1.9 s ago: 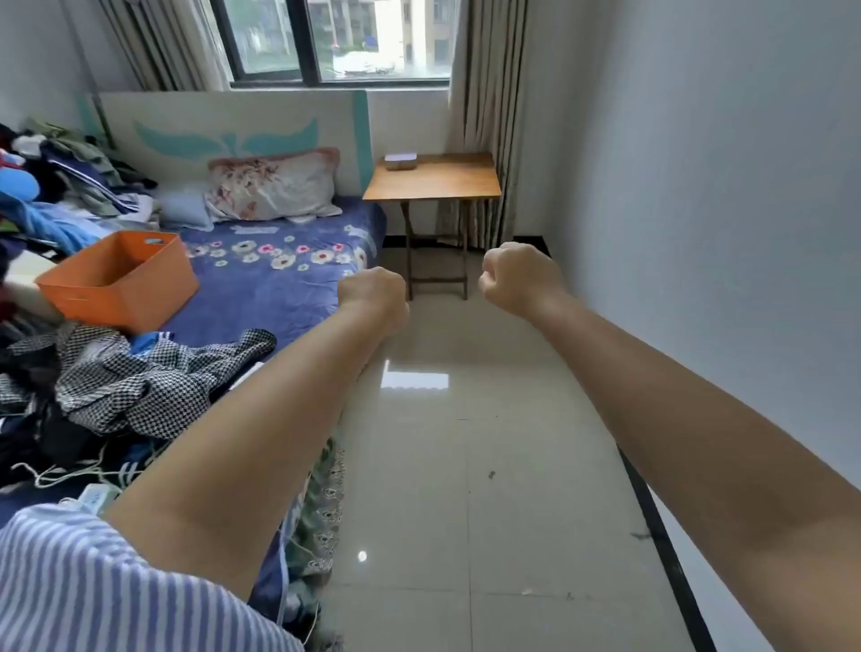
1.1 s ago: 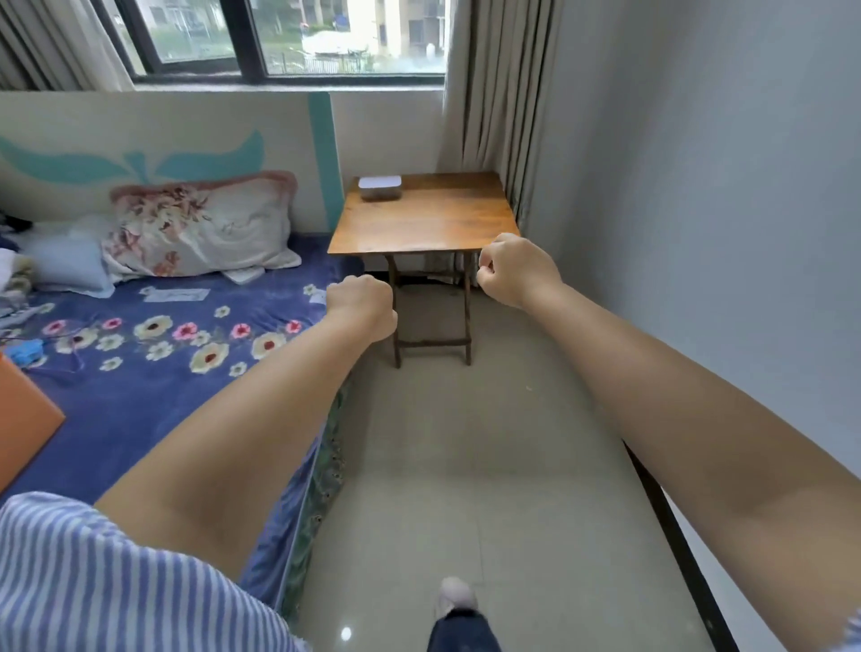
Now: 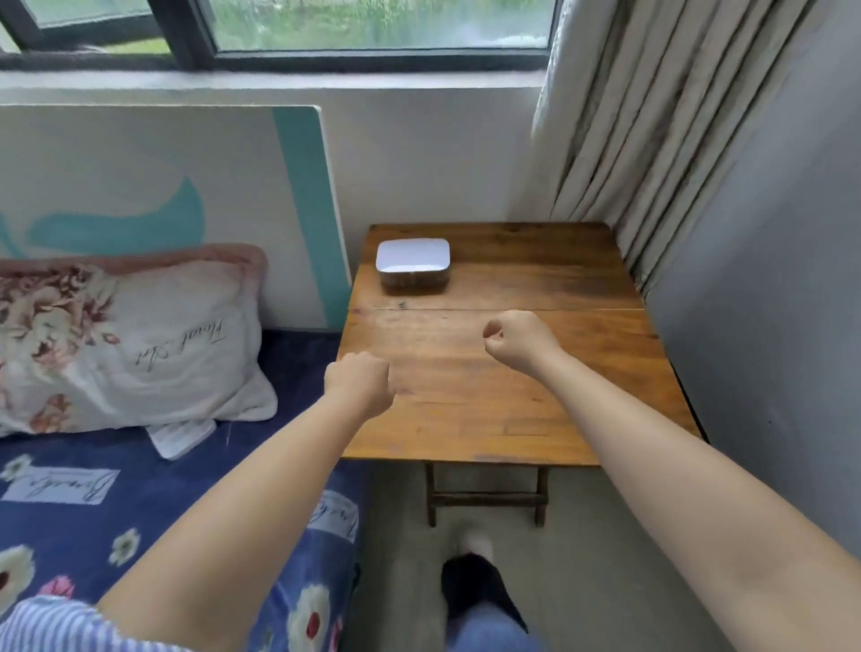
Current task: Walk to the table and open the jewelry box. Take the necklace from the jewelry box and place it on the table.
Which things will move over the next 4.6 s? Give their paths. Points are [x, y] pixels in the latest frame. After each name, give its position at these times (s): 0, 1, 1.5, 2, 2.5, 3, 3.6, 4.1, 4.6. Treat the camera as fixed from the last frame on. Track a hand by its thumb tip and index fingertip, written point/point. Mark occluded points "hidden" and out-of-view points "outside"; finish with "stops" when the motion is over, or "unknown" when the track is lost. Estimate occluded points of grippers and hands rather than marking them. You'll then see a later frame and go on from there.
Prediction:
clear jewelry box with white lid: [413, 263] [413, 258] [414, 317] [407, 332] [410, 348] [393, 358] stops
thin silver necklace with small pendant: hidden hidden hidden [371, 409] [371, 409] [371, 409] hidden hidden [360, 367]
silver necklace with oval pendant: hidden hidden hidden [434, 391] [434, 391] [434, 391] [415, 402] [413, 394] [413, 368]
left hand: [378, 375]/[373, 381] [387, 267]/[384, 263] [383, 329]/[384, 330] [361, 311]/[362, 301] [365, 348]/[363, 347] [338, 367]/[344, 362] [356, 391]/[366, 394] [353, 385]/[363, 389] [365, 346]/[362, 346]
right hand: [489, 334]/[482, 336] [434, 265]/[445, 261] [428, 327]/[440, 325] [450, 311]/[443, 300] [446, 313]/[446, 305] [436, 370]/[436, 351] [424, 386]/[418, 389] [419, 382]/[414, 387] [430, 354]/[421, 348]

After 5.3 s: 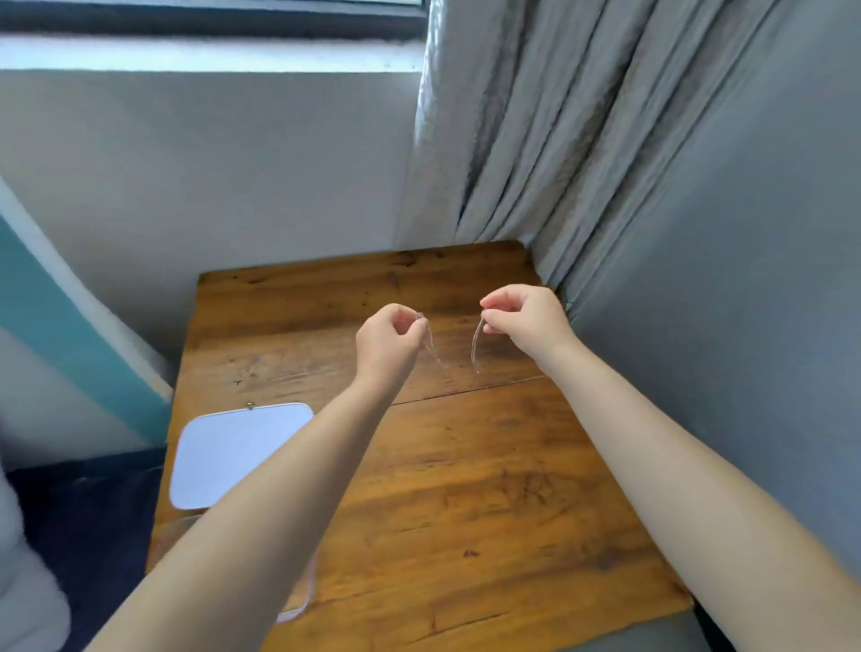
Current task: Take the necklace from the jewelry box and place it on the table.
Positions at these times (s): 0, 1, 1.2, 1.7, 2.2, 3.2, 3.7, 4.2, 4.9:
thin silver necklace with small pendant: [430, 343] [524, 479] [535, 499] stops
silver necklace with oval pendant: [476, 344] [565, 480] [570, 488] [569, 479] stops
rose gold necklace with pale pendant: [249, 539] [249, 539] [249, 539] [249, 539] [249, 539] [240, 546] [415, 332] [482, 287] [495, 337]
gold necklace with red pendant: [292, 529] [292, 529] [292, 529] [292, 529] [292, 529] [273, 527] [462, 323] [509, 299] [522, 343]
left hand: [421, 318]/[425, 323] [568, 565]/[576, 562] [573, 583]/[580, 578] [454, 572]/[464, 552] [216, 577]/[222, 566] [226, 518]/[232, 514] [423, 269]/[426, 274] [501, 320]/[500, 320] [518, 404]/[519, 396]
right hand: [485, 309]/[477, 304] [619, 556]/[614, 553] [619, 574]/[614, 568] [546, 524]/[539, 519] [300, 540]/[297, 541] [290, 508]/[288, 515] [475, 257]/[469, 255] [529, 304]/[521, 304] [552, 404]/[547, 400]

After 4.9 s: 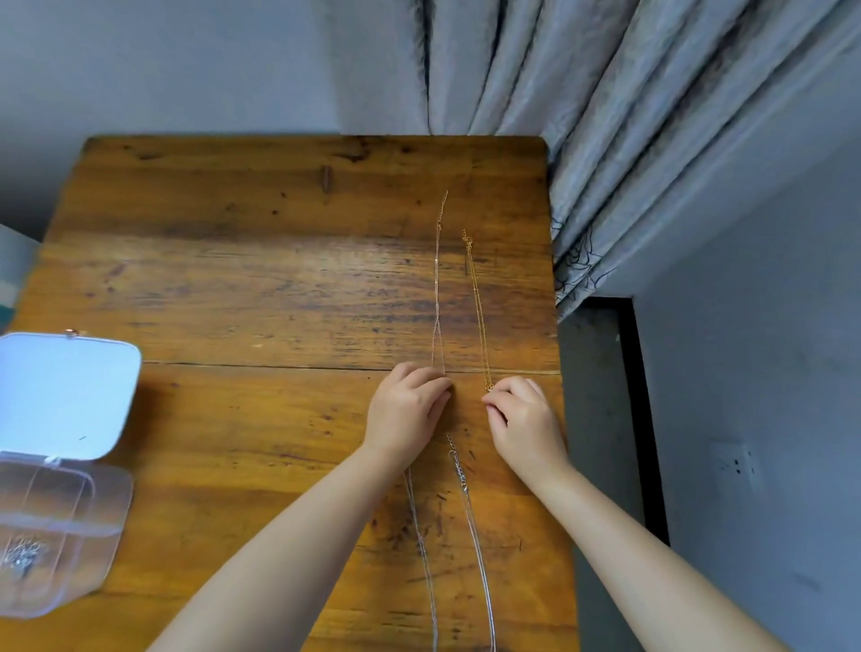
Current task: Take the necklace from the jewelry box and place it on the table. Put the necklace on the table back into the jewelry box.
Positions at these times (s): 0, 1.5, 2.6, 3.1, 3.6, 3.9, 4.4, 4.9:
silver necklace with round pendant and extender chain: [22, 555] hidden [299, 415] [502, 476] [536, 539] [534, 557] [529, 526] [529, 526]
left hand: [443, 401]/[445, 392] outside [203, 469]/[225, 431] [364, 520]/[366, 489] [386, 584]/[368, 526] [387, 623]/[368, 565] [383, 620]/[366, 565] outside
right hand: [495, 413]/[486, 406] [22, 556]/[37, 551] [262, 410]/[224, 416] [577, 520]/[575, 528] [542, 648]/outside outside outside outside

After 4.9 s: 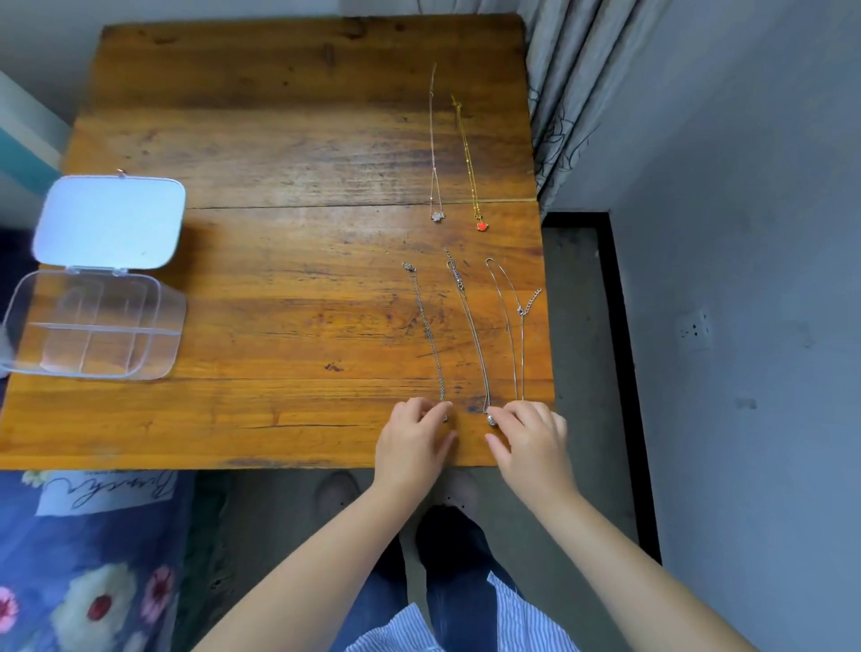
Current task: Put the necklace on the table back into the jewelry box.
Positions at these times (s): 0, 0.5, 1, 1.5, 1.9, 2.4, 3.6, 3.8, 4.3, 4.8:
thin silver necklace with small pendant: [429, 335] [428, 331] [404, 326] [10, 298] outside outside [78, 303] stops
silver necklace with oval pendant: [475, 335] [475, 339] [470, 316] [181, 316] outside outside [113, 301] stops
left hand: [446, 440]/[443, 414] [404, 453]/[410, 421] [333, 356]/[337, 350] outside outside outside [38, 292]/[58, 275] [44, 288]/[64, 291] [300, 232]/[312, 219] [433, 221]/[424, 216]
right hand: [493, 451]/[492, 424] [501, 453]/[492, 445] [471, 381]/[463, 372] [184, 272]/[135, 260] outside outside [134, 300]/[129, 290] [152, 293]/[140, 286] [453, 210]/[468, 201] [487, 220]/[484, 219]

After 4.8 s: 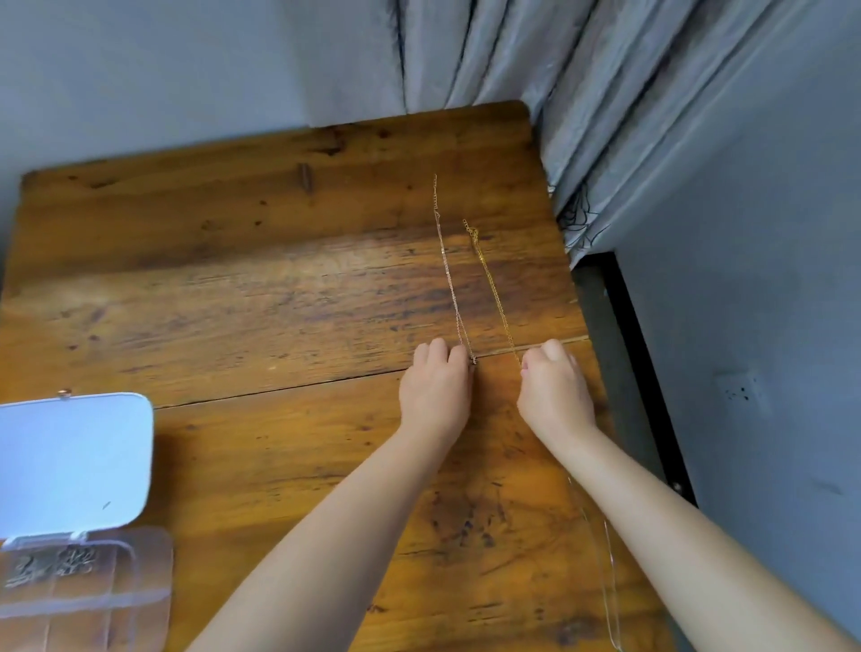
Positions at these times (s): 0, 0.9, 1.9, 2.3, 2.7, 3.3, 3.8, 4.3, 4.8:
clear jewelry box with white lid: [74, 558] [74, 558] [74, 558] [74, 558] [74, 558] [74, 558] [74, 558] [74, 558] [99, 549]
rose gold necklace with pale pendant: [448, 276] [14, 518] outside outside outside outside outside outside outside
gold necklace with red pendant: [494, 292] [347, 416] outside outside [107, 626] [111, 620] stops
left hand: [466, 376]/[454, 372] outside outside outside outside outside outside outside outside
right hand: [531, 366]/[525, 361] [341, 407]/[318, 437] outside outside [67, 600]/[71, 579] outside outside [82, 634]/[77, 613] [153, 488]/[200, 430]

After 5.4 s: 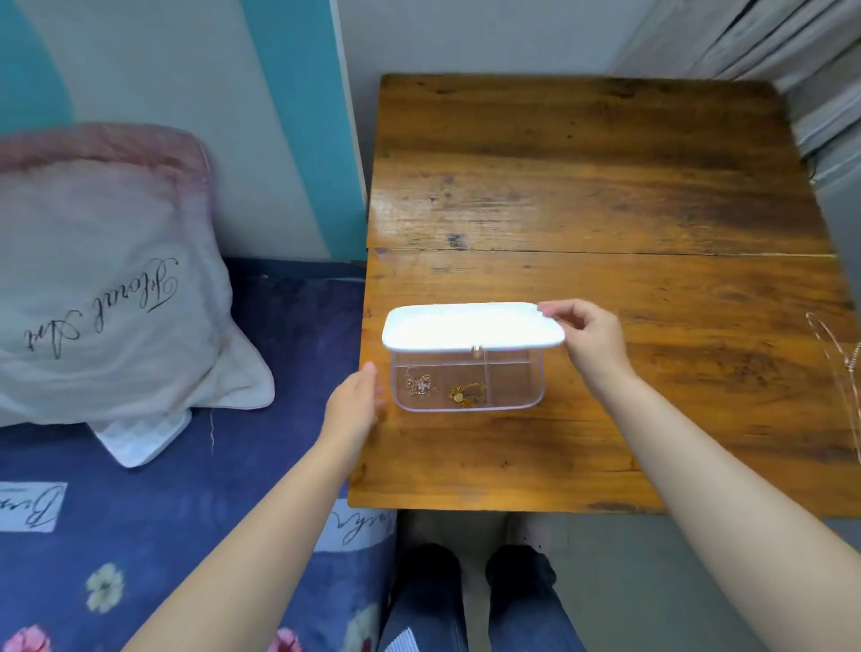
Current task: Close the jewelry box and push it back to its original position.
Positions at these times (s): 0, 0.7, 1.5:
clear jewelry box with white lid: [470, 355] [467, 318] [474, 189]
left hand: [367, 360]/[380, 367] [415, 351]/[408, 323] [432, 206]/[416, 197]
right hand: [549, 326]/[537, 314] [526, 353]/[529, 318] [524, 209]/[528, 193]

